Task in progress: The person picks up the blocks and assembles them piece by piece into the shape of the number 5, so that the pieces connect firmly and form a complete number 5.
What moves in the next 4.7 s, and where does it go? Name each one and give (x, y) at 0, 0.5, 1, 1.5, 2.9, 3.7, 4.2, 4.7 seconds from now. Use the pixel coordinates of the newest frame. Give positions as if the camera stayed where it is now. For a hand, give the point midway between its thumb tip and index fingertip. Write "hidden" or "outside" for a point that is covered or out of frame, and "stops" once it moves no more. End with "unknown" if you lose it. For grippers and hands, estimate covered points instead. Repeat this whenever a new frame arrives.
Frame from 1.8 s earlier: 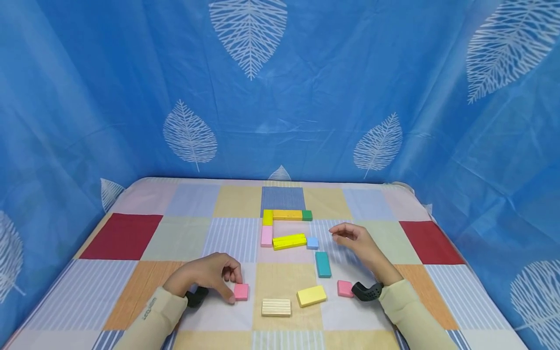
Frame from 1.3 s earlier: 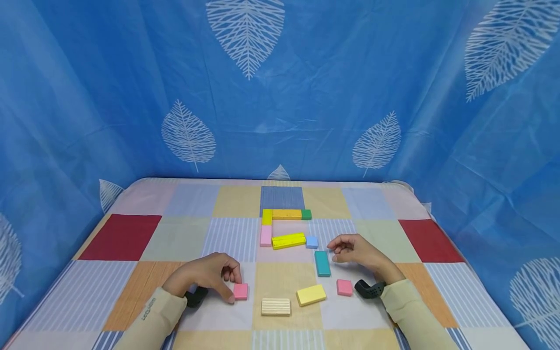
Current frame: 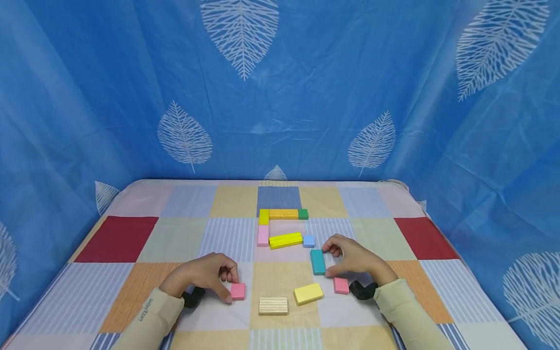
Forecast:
teal rectangular block: (318, 262) (315, 260) (313, 258) (311, 257) (310, 255) stops
right hand: (326, 265) (324, 264) (321, 263) (320, 263) (319, 262) (317, 263) (310, 277) (310, 292)

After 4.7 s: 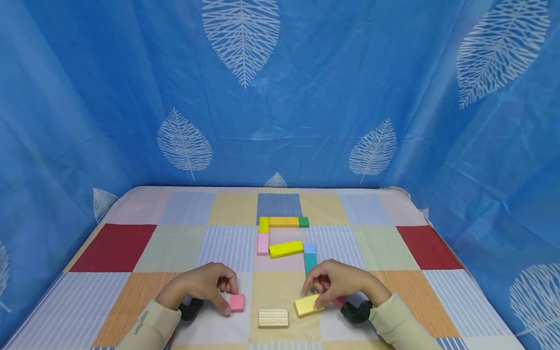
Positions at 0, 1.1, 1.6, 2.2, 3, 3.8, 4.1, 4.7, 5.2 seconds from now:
pale yellow wide block: (309, 305) (306, 296) (306, 293) (307, 291) (297, 295) stops
right hand: (312, 303) (310, 299) (310, 295) (310, 293) (305, 284) (295, 274) (286, 286) (275, 307) (277, 318)

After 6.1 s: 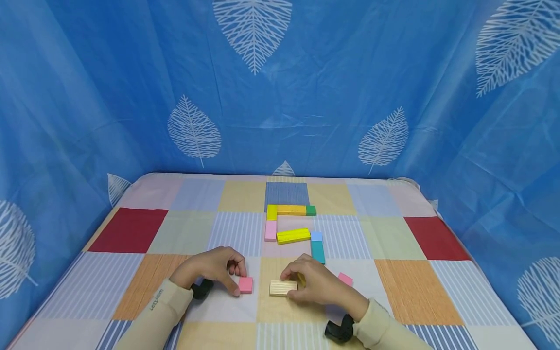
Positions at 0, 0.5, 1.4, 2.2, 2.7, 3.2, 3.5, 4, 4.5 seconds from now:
pink square block: (246, 285) (246, 285) (246, 285) (246, 285) (246, 285) (246, 285) (248, 284) (256, 281) (262, 279)
right hand: (287, 291) (288, 285) (290, 281) (293, 274) (320, 261) (342, 267) (346, 273) (347, 279) (348, 280)

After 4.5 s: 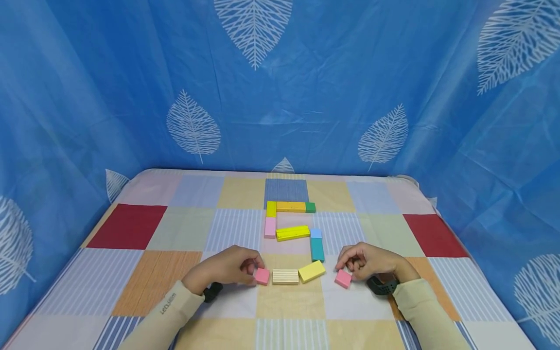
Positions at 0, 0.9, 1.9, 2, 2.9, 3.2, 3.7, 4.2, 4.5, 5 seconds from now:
pink square block: (344, 278) (343, 278) (338, 272) (336, 270) (309, 256) (301, 254) (287, 253) (279, 254) (274, 256) (274, 257)
right hand: (347, 276) (346, 277) (343, 272) (341, 270) (315, 257) (305, 255) (292, 254) (283, 255) stops

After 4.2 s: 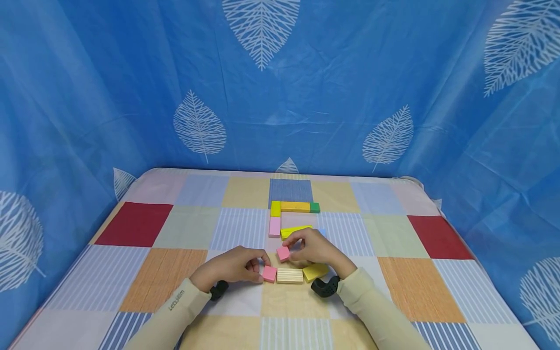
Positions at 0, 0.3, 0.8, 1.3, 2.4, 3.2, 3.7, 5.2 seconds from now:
pink square block: (283, 254) (279, 256) (279, 256) (279, 256) (279, 256) (279, 256) (279, 256) (267, 254)
left hand: (268, 277) (268, 277) (268, 277) (268, 277) (268, 277) (269, 279) (269, 267) (269, 257)
right hand: (288, 255) (283, 257) (285, 253) (298, 245) (326, 253) (328, 268) stops

